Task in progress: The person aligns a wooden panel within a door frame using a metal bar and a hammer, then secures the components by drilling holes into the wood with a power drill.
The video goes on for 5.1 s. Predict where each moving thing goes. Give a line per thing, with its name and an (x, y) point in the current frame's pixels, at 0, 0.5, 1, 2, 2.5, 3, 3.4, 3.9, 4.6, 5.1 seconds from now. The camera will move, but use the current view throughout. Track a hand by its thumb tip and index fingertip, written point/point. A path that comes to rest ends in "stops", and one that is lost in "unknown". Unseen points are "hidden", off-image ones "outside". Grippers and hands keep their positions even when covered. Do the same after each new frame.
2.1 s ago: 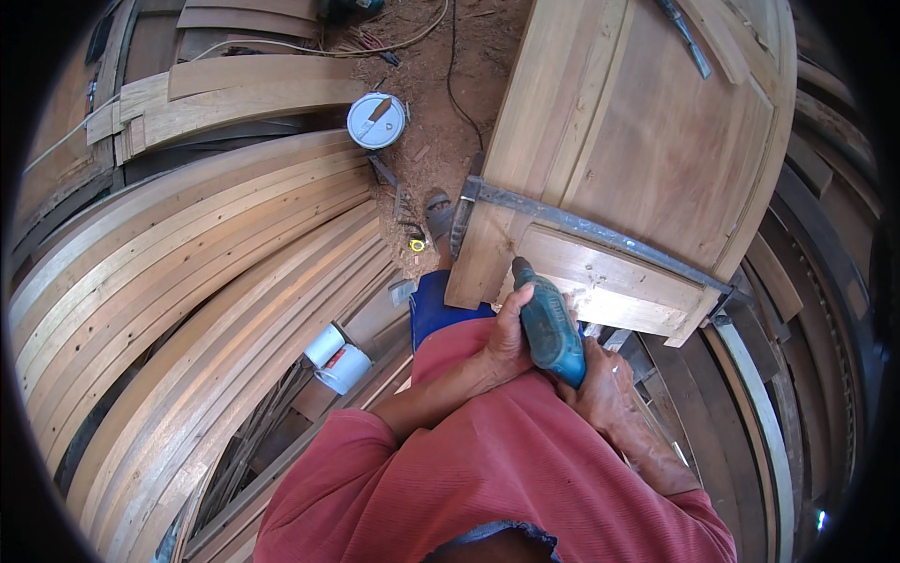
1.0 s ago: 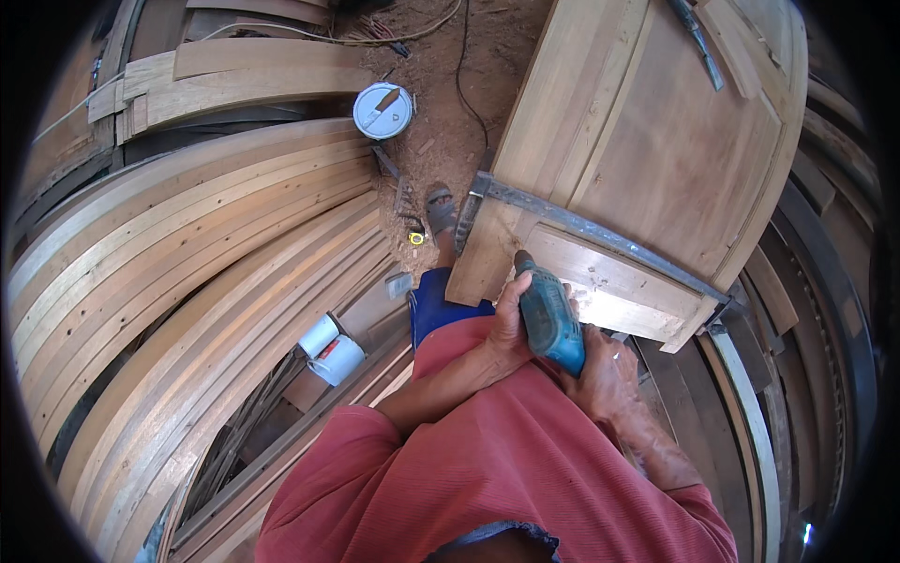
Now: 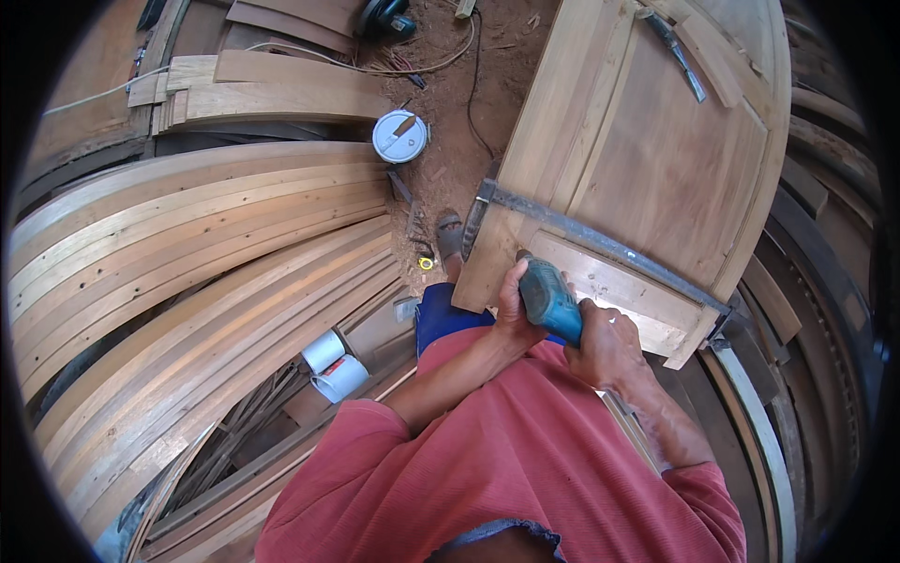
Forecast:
teal power drill: (548, 298) (552, 300) (552, 300) (550, 301) (548, 301) (543, 291) (573, 314) (601, 325) (553, 355) (544, 358)
left hand: (520, 259)/(551, 267) (522, 262)/(553, 269) (523, 262)/(552, 268) (522, 263)/(553, 269) (518, 259)/(552, 266) (516, 254)/(545, 260) (543, 271)/(572, 282) (506, 272)/(471, 217) (513, 240)/(486, 193) (492, 231)/(474, 193)
right hand: (578, 346)/(588, 320) (578, 350)/(589, 323) (581, 348)/(589, 323) (578, 347)/(589, 322) (576, 337)/(585, 314) (579, 330)/(584, 307) (596, 368)/(604, 346) (593, 381)/(596, 370) (548, 406)/(552, 394) (538, 409)/(544, 396)

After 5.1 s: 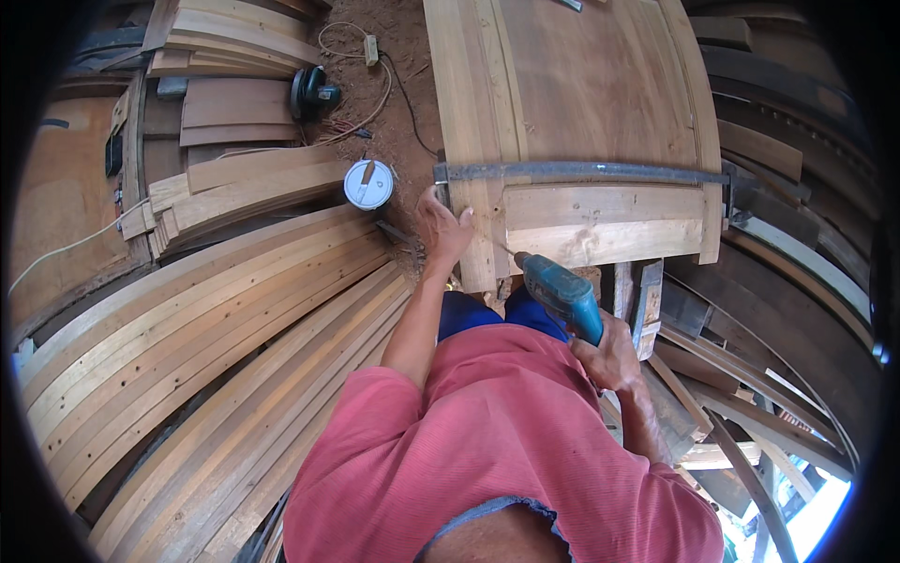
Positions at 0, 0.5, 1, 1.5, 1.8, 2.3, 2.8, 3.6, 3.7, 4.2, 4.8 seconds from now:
teal power drill: (560, 290) (558, 295) (555, 292) (557, 292) (557, 292) (554, 295) (531, 291) (523, 297) stops
left hand: (469, 213)/(435, 187) (479, 261)/(439, 244) (485, 272)/(445, 255) (484, 273)/(446, 253) (496, 275)/(451, 253) (495, 273)/(453, 254) (488, 269)/(449, 242) (482, 271)/(451, 246) (483, 272)/(453, 248) (474, 267)/(459, 242) (471, 270)/(458, 244)
right hand: (578, 342)/(580, 330) (575, 343)/(580, 333) (574, 339)/(579, 328) (578, 340)/(582, 330) (576, 339)/(579, 330) (574, 340)/(578, 327) (546, 333)/(563, 308) (535, 336)/(559, 316) (537, 336)/(559, 316) (531, 338)/(556, 315) (536, 330)/(555, 314)

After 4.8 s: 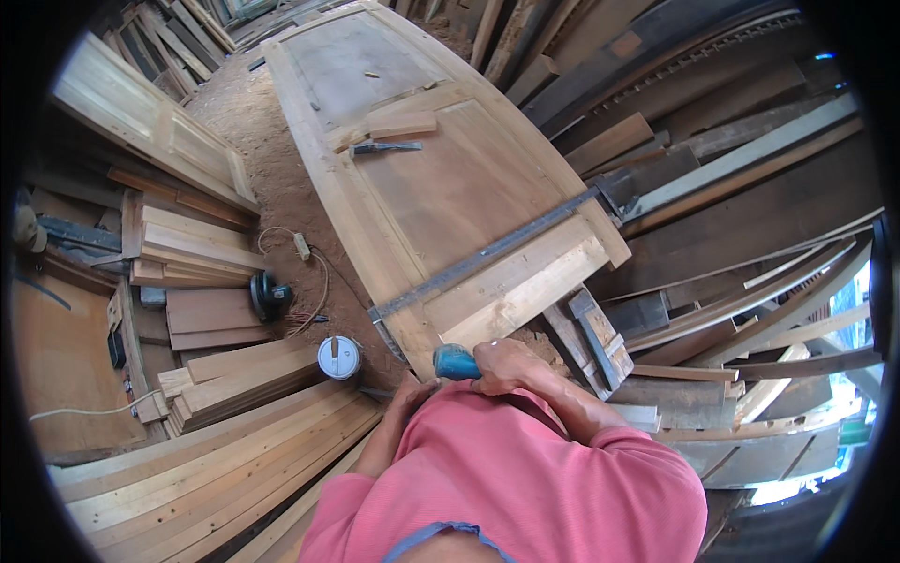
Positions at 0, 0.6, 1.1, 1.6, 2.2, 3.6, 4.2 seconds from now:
teal power drill: (456, 362) (468, 360) (490, 354) (492, 350) (484, 384) (475, 368) (471, 367)
left hand: (438, 382)/(421, 369) (441, 383)/(429, 370) (448, 387)/(415, 388) (446, 402)/(437, 406) (457, 361)/(480, 362) (454, 347)/(475, 349) (449, 349)/(475, 350)
right hand: (480, 383)/(493, 367) (488, 382)/(498, 364) (518, 377)/(521, 362) (520, 369)/(524, 359) (517, 412)/(518, 384) (504, 389)/(508, 368) (496, 383)/(501, 363)

